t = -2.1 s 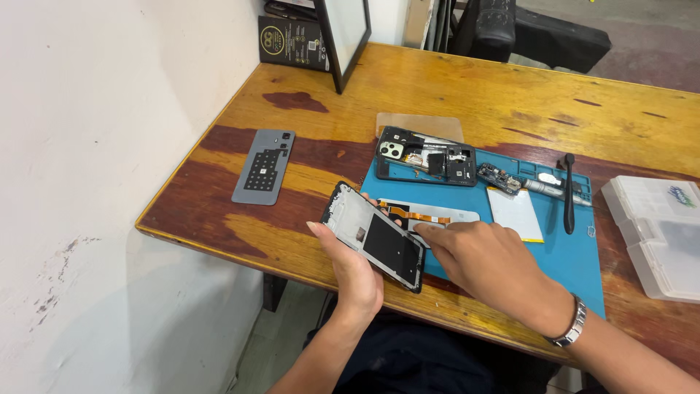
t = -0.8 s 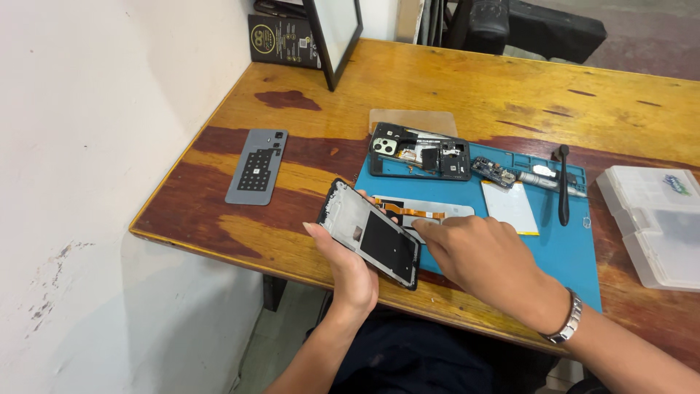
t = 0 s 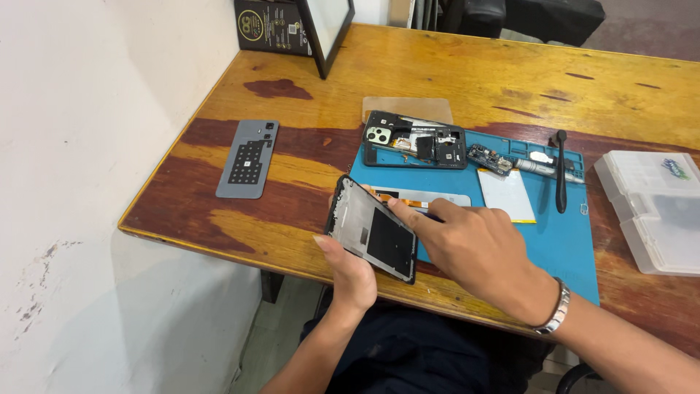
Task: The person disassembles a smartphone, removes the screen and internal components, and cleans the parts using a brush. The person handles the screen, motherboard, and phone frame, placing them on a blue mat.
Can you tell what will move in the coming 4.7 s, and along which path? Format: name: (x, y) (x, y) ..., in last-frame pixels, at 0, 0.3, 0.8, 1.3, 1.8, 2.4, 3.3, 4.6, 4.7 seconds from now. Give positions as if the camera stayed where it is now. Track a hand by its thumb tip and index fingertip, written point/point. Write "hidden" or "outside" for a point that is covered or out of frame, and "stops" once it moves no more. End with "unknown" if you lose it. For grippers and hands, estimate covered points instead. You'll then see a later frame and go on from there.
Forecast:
phone midframe, silver plate with black pad: (372, 229) (374, 228) (367, 230) (376, 231) (374, 229) (373, 232) (363, 245) (361, 228) (360, 228)
blue-handled metal pry tool: (429, 214) (414, 201) (419, 218) (426, 223) (429, 226) (440, 208) (461, 174) (448, 214) (447, 214)
left hand: (318, 241)/(364, 199) (324, 238)/(357, 200) (311, 239)/(355, 202) (322, 239)/(365, 199) (319, 232)/(365, 196) (327, 245)/(374, 204) (276, 229)/(356, 198) (288, 223)/(352, 189) (289, 223)/(352, 189)
right hand: (429, 229)/(393, 199) (417, 217)/(379, 184) (425, 240)/(386, 199) (427, 246)/(392, 202) (441, 244)/(402, 209) (457, 251)/(413, 217) (453, 178)/(448, 156) (422, 224)/(415, 223) (424, 223)/(417, 221)

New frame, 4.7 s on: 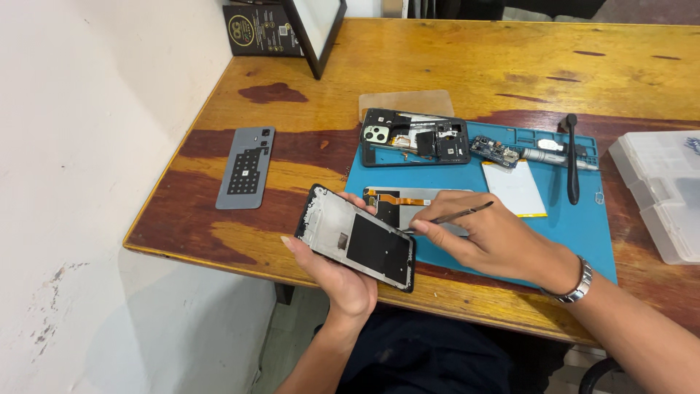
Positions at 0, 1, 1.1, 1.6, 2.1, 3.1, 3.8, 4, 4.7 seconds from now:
blue-handled metal pry tool: (446, 218) (470, 223) (470, 217) (471, 214) (471, 216) (469, 212) (465, 203) stops
left hand: (281, 238)/(345, 198) (289, 243)/(350, 195) (291, 246)/(353, 196) (294, 253)/(352, 196) (294, 254)/(351, 196) (302, 264)/(351, 196) stops
right hand: (422, 230)/(416, 226) (423, 237)/(451, 238) (422, 225)/(453, 235) (421, 222)/(447, 234) (421, 225)/(446, 233) (425, 226)/(447, 237) (421, 222)/(441, 232) (425, 207)/(443, 217) (423, 218)/(442, 227)

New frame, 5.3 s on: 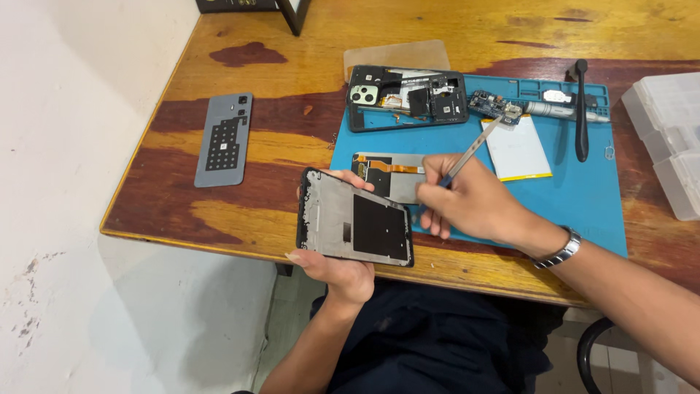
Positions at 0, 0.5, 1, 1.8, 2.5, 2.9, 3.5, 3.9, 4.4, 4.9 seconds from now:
phone midframe, silver plate with black pad: (355, 219) (355, 220) (356, 223) (355, 221) (356, 222) (359, 223) (358, 220) (358, 219) (342, 223) (336, 219)
blue-handled metal pry tool: (459, 164) (461, 165) (460, 176) (457, 172) (453, 193) (463, 180) (477, 188) (486, 175) (481, 216) (483, 199)
left hand: (285, 260)/(336, 174) (284, 262)/(335, 173) (285, 262)/(338, 176) (287, 262)/(335, 178) (284, 264)/(335, 175) (286, 265)/(338, 177) (292, 263)/(340, 176) (310, 258)/(356, 185) (303, 263)/(346, 175) (295, 262)/(343, 173)
right hand: (419, 189)/(434, 198) (417, 190)/(435, 202) (409, 201)/(435, 207) (411, 208)/(427, 209) (410, 231)/(434, 229) (414, 212)/(433, 215) (437, 221)/(421, 211) (437, 205)/(425, 202) (427, 217)/(423, 207) (423, 211)/(419, 206)

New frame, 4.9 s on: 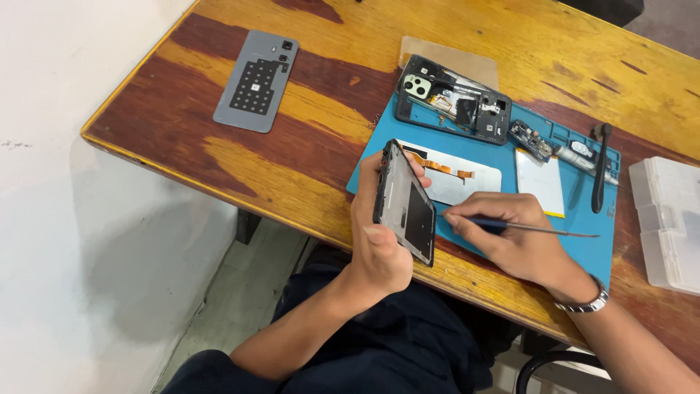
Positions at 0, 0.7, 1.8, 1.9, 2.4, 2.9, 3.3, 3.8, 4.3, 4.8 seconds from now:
blue-handled metal pry tool: (516, 227) (518, 229) (517, 230) (517, 229) (514, 234) (514, 234) (514, 239) (515, 239) (515, 241) (528, 231)
right hand: (452, 222)/(447, 215) (455, 224)/(449, 218) (454, 222)/(449, 216) (454, 223)/(450, 219) (453, 231)/(448, 226) (452, 231)/(446, 223) (454, 239)/(447, 234) (454, 243)/(446, 236) (454, 239)/(448, 231) (463, 234)/(455, 234)

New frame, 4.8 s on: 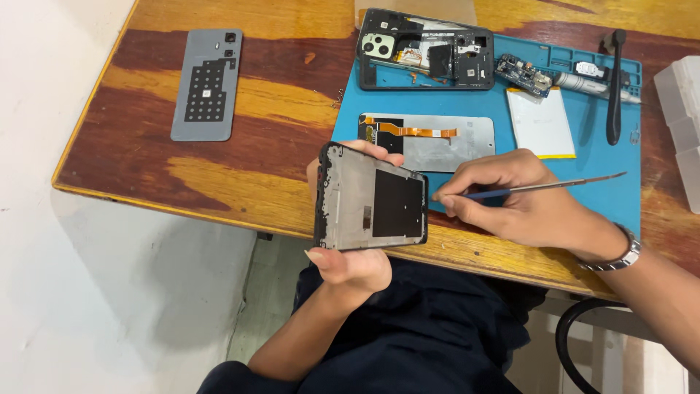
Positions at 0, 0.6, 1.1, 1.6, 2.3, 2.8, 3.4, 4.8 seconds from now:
phone midframe, silver plate with black pad: (372, 199) (369, 196) (373, 194) (377, 191) (364, 196) (345, 169) (353, 194) (331, 186)
blue-handled metal pry tool: (523, 188) (505, 189) (508, 184) (502, 165) (538, 139) (518, 178) (490, 196) (448, 239)
left hand: (304, 259)/(356, 148) (314, 255)/(352, 148) (343, 278)/(362, 172) (337, 269)/(363, 164) (267, 246)/(337, 133) (234, 200)/(308, 118) (302, 278)/(322, 133) (229, 181)/(339, 137)
right hand: (449, 205)/(442, 207) (441, 219)/(431, 214) (442, 214)/(429, 209) (441, 199)/(433, 199) (461, 151)/(450, 153) (460, 168)/(463, 150) (438, 213)/(421, 195) (393, 260)/(367, 248)

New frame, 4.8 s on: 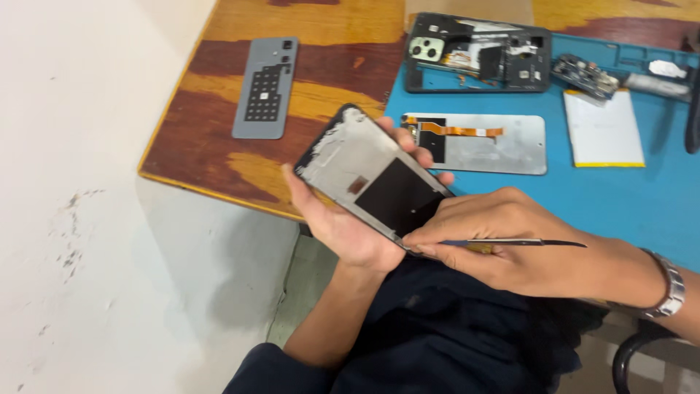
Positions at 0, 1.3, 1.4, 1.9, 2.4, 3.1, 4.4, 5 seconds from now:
phone midframe, silver plate with black pad: (374, 181) (410, 203) (411, 203) (453, 188) (487, 193) (493, 196) (457, 185) (582, 122)
blue-handled metal pry tool: (492, 242) (478, 216) (483, 210) (502, 166) (501, 133) (507, 134) outside (689, 137)
left hand: (281, 171)/(385, 132) (342, 163)/(435, 139) (343, 159)/(440, 138) (373, 127)/(465, 110) (404, 133)/(494, 114) (410, 134)/(497, 117) (366, 152)/(453, 112) (523, 140)/(479, 12)
right hand: (432, 258)/(406, 244) (408, 213)/(378, 185) (401, 204)/(378, 176) (424, 156)/(403, 129) (438, 142)/(423, 122) (440, 138)/(427, 120) (614, 130)/(568, 152) (565, 197)/(605, 95)

